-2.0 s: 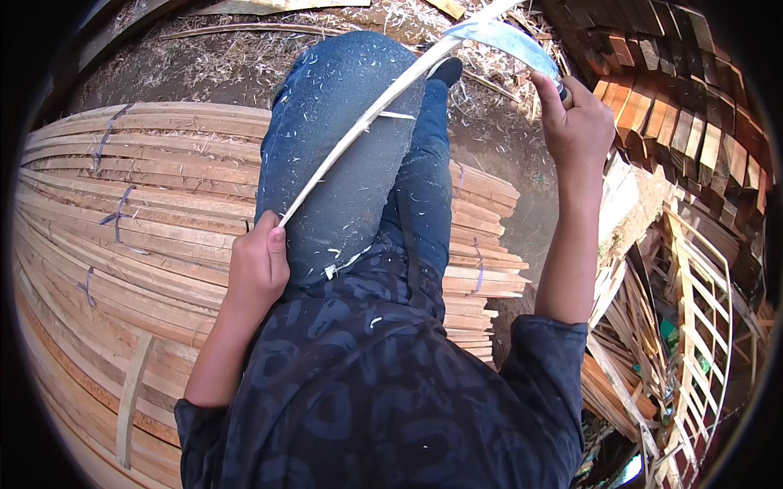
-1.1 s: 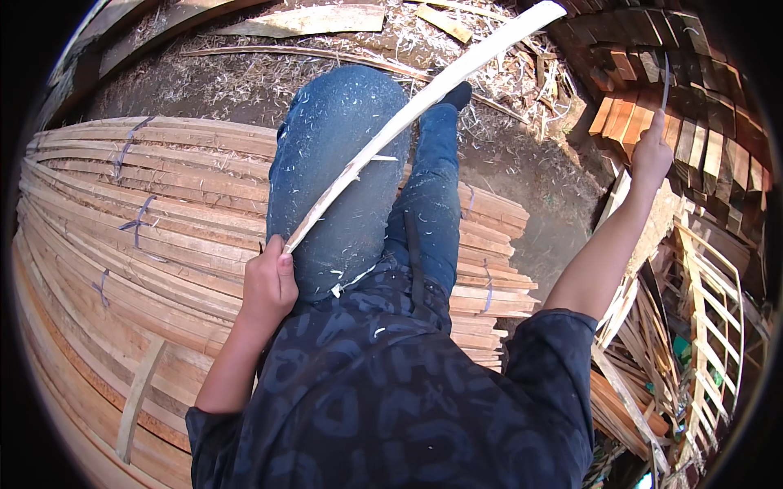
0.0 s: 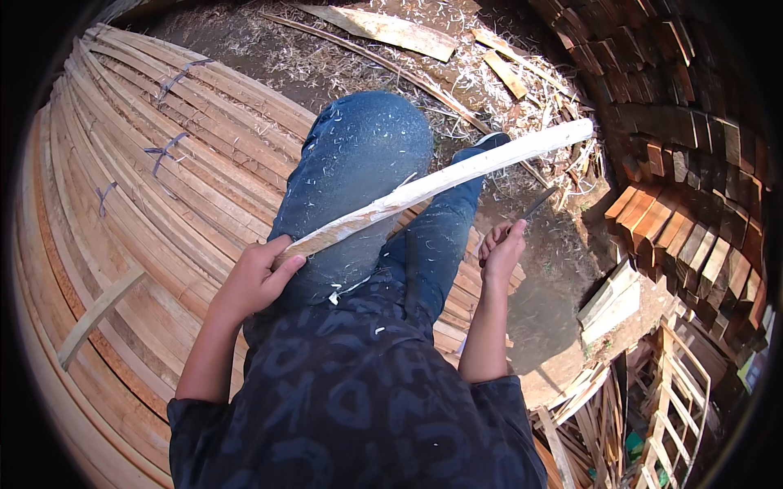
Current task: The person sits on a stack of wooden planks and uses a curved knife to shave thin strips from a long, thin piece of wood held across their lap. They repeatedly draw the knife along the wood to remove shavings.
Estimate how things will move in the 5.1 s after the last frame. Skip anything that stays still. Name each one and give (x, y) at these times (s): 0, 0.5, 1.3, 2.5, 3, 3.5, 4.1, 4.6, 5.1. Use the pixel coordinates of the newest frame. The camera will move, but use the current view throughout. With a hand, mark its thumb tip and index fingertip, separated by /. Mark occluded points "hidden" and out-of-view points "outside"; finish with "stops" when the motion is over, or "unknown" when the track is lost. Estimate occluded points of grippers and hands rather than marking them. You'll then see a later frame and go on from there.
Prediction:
long pale wooden strip: (431, 186) (418, 169) (422, 155) (433, 150) (426, 139) (414, 121) (429, 136) (406, 152) (428, 161)
curved knife: (532, 209) (446, 192) (469, 164) (473, 176) (661, 173) (582, 77) (501, 189) (456, 155) (611, 175)
left hand: (302, 258)/(285, 263) (294, 248)/(289, 266) (289, 233)/(270, 255) (286, 231)/(264, 249) (278, 233)/(257, 252) (281, 225)/(256, 246) (290, 231)/(267, 253) (296, 237)/(274, 260) (303, 232)/(283, 255)
right hand: (526, 218)/(498, 238) (440, 205)/(478, 220) (468, 186)/(496, 207) (475, 195)/(501, 215) (649, 188)/(626, 210) (579, 101)/(583, 141) (498, 199)/(480, 227) (460, 176)/(487, 202) (606, 196)/(591, 229)

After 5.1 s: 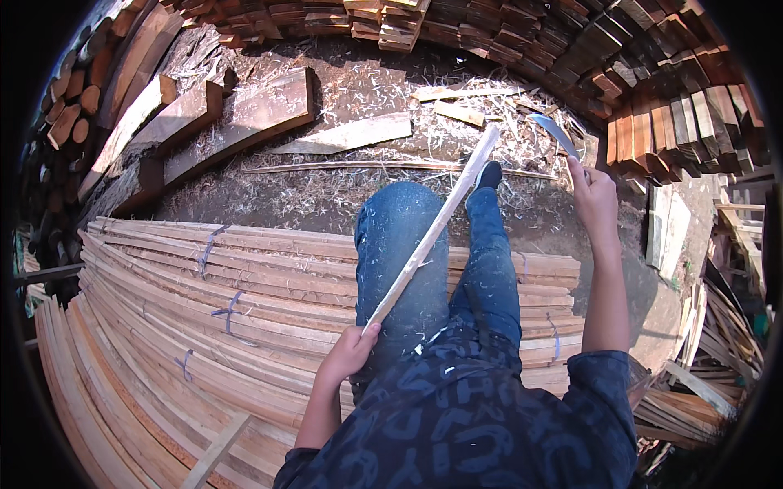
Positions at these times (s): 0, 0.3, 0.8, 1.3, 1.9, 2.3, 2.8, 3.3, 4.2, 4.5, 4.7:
long pale wooden strip: (438, 225) (430, 225) (440, 217) (441, 213) (443, 209) (446, 208) (434, 213) (441, 206) (442, 199) (444, 203) (451, 204)
curved knife: (563, 139) (454, 213) (562, 194) (531, 158) (580, 127) (479, 236) (464, 201) (580, 119) (463, 212) (577, 137) (526, 188)
left hand: (377, 324)/(370, 349) (382, 319)/(372, 339) (387, 317)/(378, 334) (392, 310)/(384, 326) (389, 305)/(381, 322) (385, 298)/(370, 325) (388, 296)/(376, 325) (387, 299)/(375, 324) (394, 296)/(382, 321) stops
right hand: (569, 159)/(580, 189) (465, 224)/(497, 231) (567, 210)/(572, 238) (533, 173)/(552, 193) (586, 140)/(591, 170) (485, 248)/(492, 269) (473, 211)/(505, 217) (582, 136)/(587, 168) (471, 223)/(502, 230) (581, 153)/(589, 185) (525, 205)/(536, 227)

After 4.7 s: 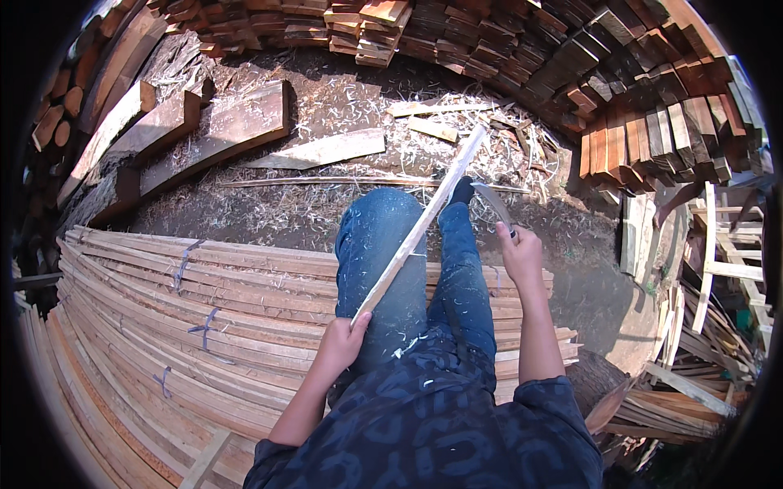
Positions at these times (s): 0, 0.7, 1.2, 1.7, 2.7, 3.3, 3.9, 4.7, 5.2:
long pale wooden strip: (423, 224) (427, 222) (425, 213) (420, 217) (421, 224) (415, 219) (412, 213) (417, 205) (419, 214)
curved knife: (498, 207) (420, 245) (439, 224) (467, 184) (476, 224) (437, 234) (543, 201) (443, 219) (411, 250)
left hand: (368, 314)/(354, 339) (370, 312)/(357, 335) (371, 313)/(359, 336) (371, 311)/(358, 337) (358, 312)/(341, 339) (362, 312)/(350, 340) (357, 309)/(347, 340) (358, 302)/(340, 331) (354, 300)/(337, 328)
right hand: (497, 223)/(508, 245) (438, 270)/(453, 269) (448, 235)/(478, 239) (479, 197)/(507, 209) (474, 250)/(475, 249) (447, 258)/(466, 264) (543, 226)/(542, 244) (463, 226)/(483, 234) (432, 264)/(456, 268)

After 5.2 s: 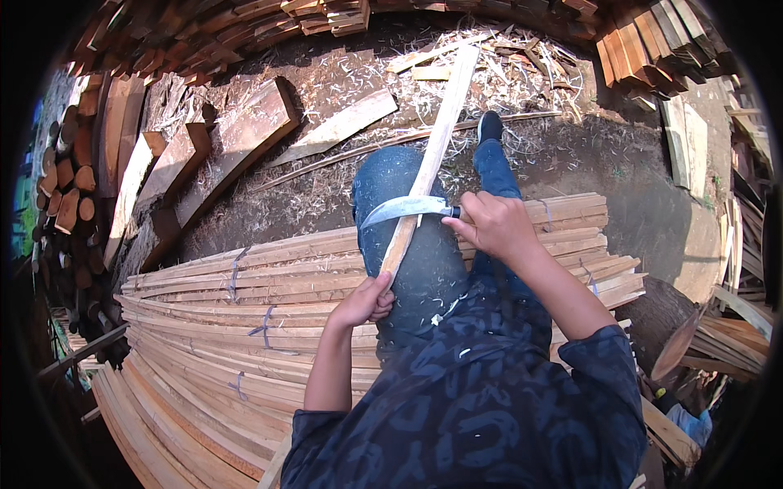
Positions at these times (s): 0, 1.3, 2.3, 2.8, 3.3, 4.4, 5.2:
curved knife: (423, 205) (448, 181) (483, 107) (452, 164) (452, 190) (483, 86) (530, 150)
right hand: (450, 215)/(478, 215) (470, 196)/(493, 185) (507, 129)/(529, 128) (476, 178)/(497, 181) (471, 201)/(497, 186) (482, 134)/(505, 131) (526, 168)/(527, 189)

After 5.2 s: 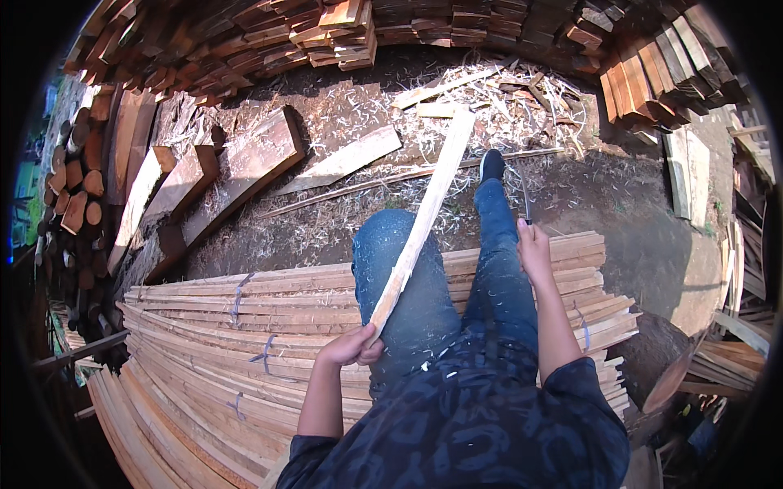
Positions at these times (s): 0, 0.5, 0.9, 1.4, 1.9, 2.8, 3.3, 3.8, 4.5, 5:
long pale wooden strip: (425, 221) (434, 250) (432, 246) (441, 258) (445, 264) (443, 265) (448, 261) (445, 255) (449, 258) (452, 257)
curved knife: (526, 202) (505, 201) (518, 244) (443, 276) (462, 248) (472, 233) (481, 219) (466, 224) (467, 231) (466, 240)
left hand: (369, 322)/(363, 352) (368, 338)/(368, 350) (376, 342)/(374, 355) (392, 356)/(390, 367) (401, 352)/(393, 361) (404, 350)/(393, 360) (404, 349)/(393, 359) (400, 349)/(392, 359) (403, 346)/(392, 359) (407, 344)/(395, 356)
right hand: (521, 220)/(522, 240) (505, 223)/(505, 241) (512, 263)/(505, 267) (462, 302)/(476, 297) (481, 273)/(496, 266) (489, 261)/(512, 261) (495, 254)/(517, 254) (477, 263)/(502, 263) (484, 258)/(510, 258) (485, 264)/(513, 265)

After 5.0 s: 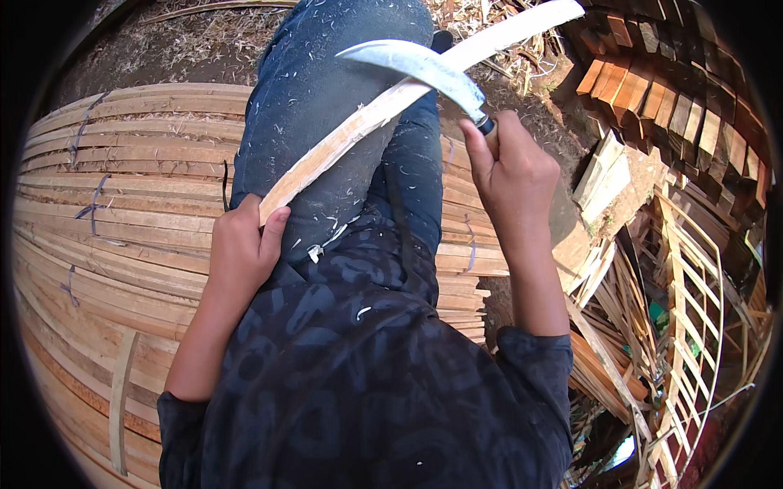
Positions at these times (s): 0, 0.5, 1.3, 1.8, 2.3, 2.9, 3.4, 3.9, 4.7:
long pale wooden strip: (401, 95) (396, 85) (401, 83) (396, 87) (401, 93) (401, 86) (400, 84) (403, 86) (403, 78)
curved knife: (449, 79) (515, 47) (500, 63) (477, 67) (460, 78) (514, 56) (466, 89) (476, 74) (489, 89)
right hand: (462, 124)/(499, 145) (521, 85)/(548, 117) (510, 118)/(526, 125) (492, 116)/(519, 141) (493, 111)/(519, 134) (532, 109)/(505, 135) (493, 140)/(485, 173) (493, 129)/(476, 164) (516, 145)/(493, 180)

